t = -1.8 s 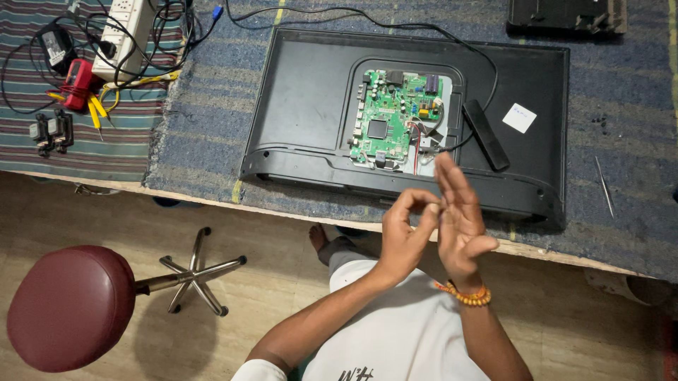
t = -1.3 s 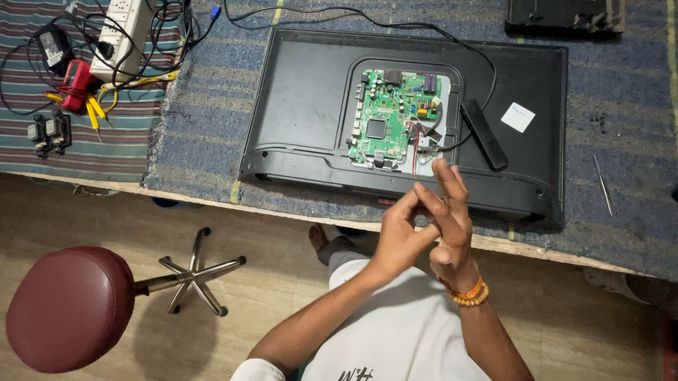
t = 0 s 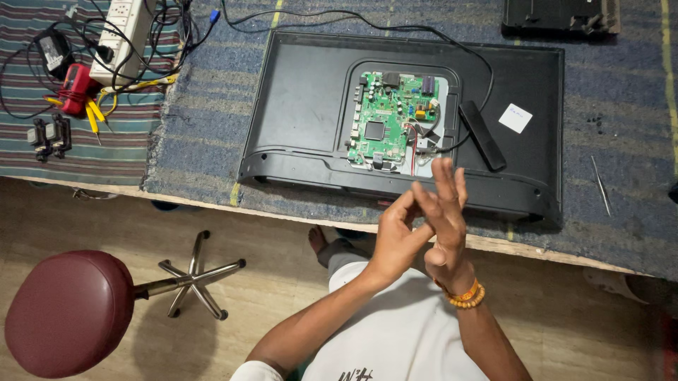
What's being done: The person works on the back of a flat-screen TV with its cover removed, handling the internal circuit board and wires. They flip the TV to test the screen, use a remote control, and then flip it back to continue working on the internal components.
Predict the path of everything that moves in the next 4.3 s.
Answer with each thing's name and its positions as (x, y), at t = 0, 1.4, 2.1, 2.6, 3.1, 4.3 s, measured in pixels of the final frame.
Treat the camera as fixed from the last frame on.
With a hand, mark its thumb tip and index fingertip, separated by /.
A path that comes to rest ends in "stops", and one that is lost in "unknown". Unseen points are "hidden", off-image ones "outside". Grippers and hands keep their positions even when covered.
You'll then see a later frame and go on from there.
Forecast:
left hand: (438, 220)/(435, 206) (435, 225)/(422, 212) (412, 205)/(405, 203) (448, 239)/(440, 226) (462, 252)/(467, 225) (454, 242)/(458, 218)
right hand: (439, 257)/(412, 185) (433, 266)/(406, 196) (458, 259)/(439, 185) (505, 251)/(467, 178) (515, 251)/(480, 171) (526, 249)/(486, 165)

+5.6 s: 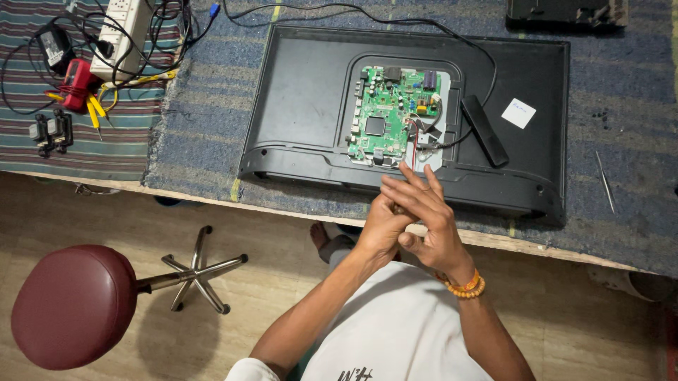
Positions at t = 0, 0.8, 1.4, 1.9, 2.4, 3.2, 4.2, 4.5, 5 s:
left hand: (418, 214)/(420, 193) (424, 208)/(421, 187) (429, 216)/(428, 204) (427, 219)/(421, 204) (425, 216)/(425, 201) (416, 196)/(416, 198) (426, 211)/(426, 197) (422, 208)/(420, 199) (408, 202)/(406, 193)
right hand: (400, 242)/(382, 190) (424, 237)/(392, 184) (455, 242)/(404, 183) (437, 239)/(401, 180) (427, 241)/(391, 184) (435, 228)/(401, 174) (481, 210)/(441, 150) (460, 223)/(422, 158) (427, 216)/(399, 159)

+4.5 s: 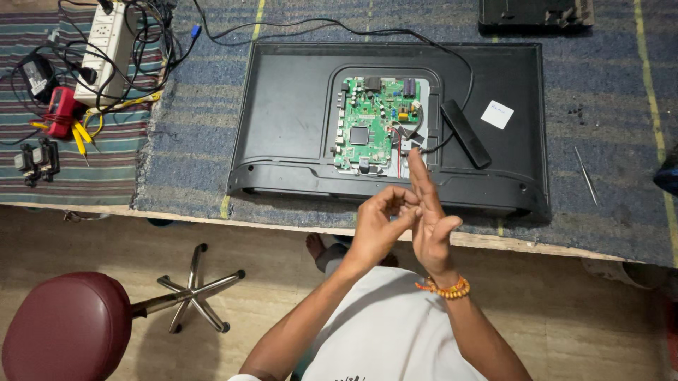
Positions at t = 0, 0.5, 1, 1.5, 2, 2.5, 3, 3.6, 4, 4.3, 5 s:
left hand: (418, 212)/(415, 203) (403, 206)/(400, 198) (390, 199)/(390, 192) (384, 195)/(373, 192) (355, 186)/(356, 141) (379, 193)/(383, 161) (385, 247)/(378, 206) (316, 127)/(305, 109) (309, 111)/(295, 95) (309, 111)/(297, 99) (311, 111)/(303, 105)
right hand: (459, 224)/(414, 159) (423, 220)/(390, 162) (399, 209)/(365, 162) (397, 197)/(369, 158) (363, 212)/(356, 163) (381, 165)/(366, 171) (352, 188)/(371, 201) (384, 136)/(384, 126) (417, 111)/(409, 115) (415, 109)/(407, 113) (395, 114)/(394, 117)

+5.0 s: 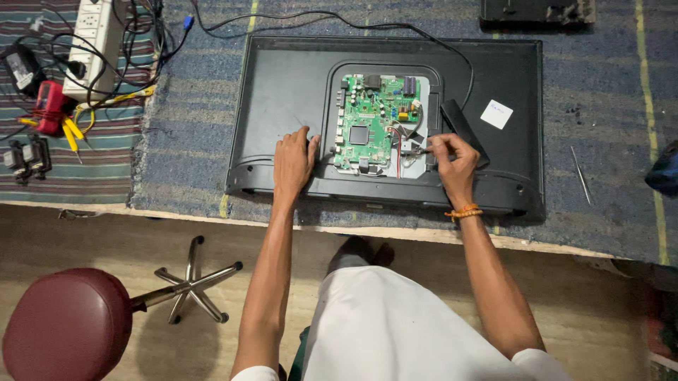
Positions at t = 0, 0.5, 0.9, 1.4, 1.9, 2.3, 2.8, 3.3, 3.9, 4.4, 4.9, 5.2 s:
thin red, white and black wire bundle: (399, 161) (399, 161) (399, 161) (399, 161) (407, 167) (413, 181) (393, 189) (401, 188) (399, 193) (406, 201) (414, 204) (413, 204)
left hand: (322, 130)/(310, 121) (371, 183)/(368, 150) (378, 200)/(374, 164) (364, 192)/(344, 203) (372, 204)/(354, 213) (374, 204)/(359, 213) (384, 195)/(384, 180) (390, 193)/(389, 186) (391, 193)/(391, 188) (394, 197)/(394, 193) (346, 178)/(361, 183) (338, 184)/(345, 188)
right hand: (433, 134)/(429, 136) (376, 185)/(393, 143) (359, 200)/(377, 157) (404, 181)/(413, 201) (393, 158)/(400, 144) (414, 164)/(417, 155) (391, 191)/(392, 183) (399, 183)/(402, 178) (399, 196)/(399, 191) (403, 192)/(402, 193) (428, 179)/(417, 188) (416, 184)/(420, 170)

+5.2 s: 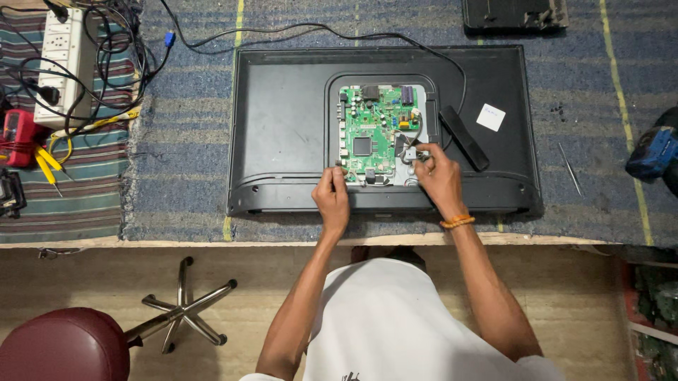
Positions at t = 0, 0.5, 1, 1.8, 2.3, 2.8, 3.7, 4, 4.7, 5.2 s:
thin red, white and black wire bundle: (411, 180) (393, 182) (404, 185) (400, 186) (404, 191) (407, 188) (417, 181) (421, 176) (422, 169) (412, 171)
left hand: (339, 166)/(345, 170) (344, 168)/(348, 171) (326, 169)/(336, 171) (335, 170)/(341, 172) (399, 211)/(398, 201) (401, 201)/(396, 199) (411, 180)/(411, 179) (419, 172)/(417, 170) (418, 177)/(417, 168) (409, 172)/(408, 170)
right hand: (412, 160)/(415, 147) (396, 183)/(392, 176) (406, 182)/(404, 180) (400, 187)/(396, 182) (410, 207)/(408, 199) (415, 205)/(416, 184) (436, 177)/(443, 162) (427, 165)/(429, 159) (431, 160)/(428, 156) (427, 155)/(433, 151)

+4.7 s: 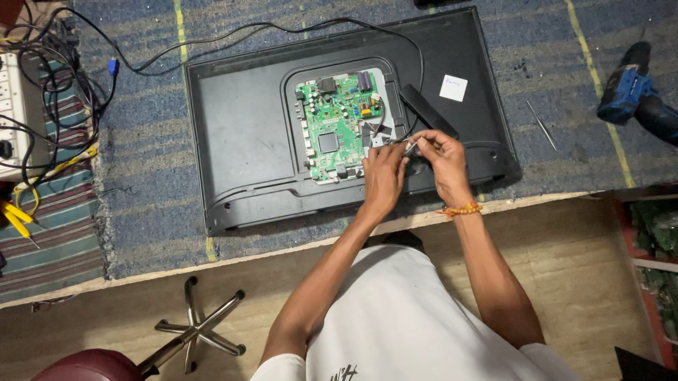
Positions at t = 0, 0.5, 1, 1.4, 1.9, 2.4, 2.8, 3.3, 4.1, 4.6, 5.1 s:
thin red, white and black wire bundle: (409, 148) (398, 152) (422, 146) (417, 141) (409, 142) (412, 151) (402, 162) (397, 158) (397, 156) stops
left hand: (405, 159)/(403, 148) (394, 155)/(392, 152) (419, 144)/(412, 140) (409, 139)/(408, 135) (406, 135)/(405, 140) (405, 169)/(406, 150) (401, 181)/(399, 156) (394, 166)/(393, 155) (388, 175)/(390, 164) (390, 173)/(392, 162) (392, 175)/(392, 168)
right hand: (417, 136)/(412, 132) (412, 131)/(418, 126) (427, 143)/(423, 136) (416, 131)/(411, 128) (415, 126)/(414, 116) (408, 141)/(415, 140) (404, 132)/(408, 134) (401, 157)/(399, 145) (406, 137)/(406, 138) (400, 137)/(399, 137) (398, 136)/(400, 136)

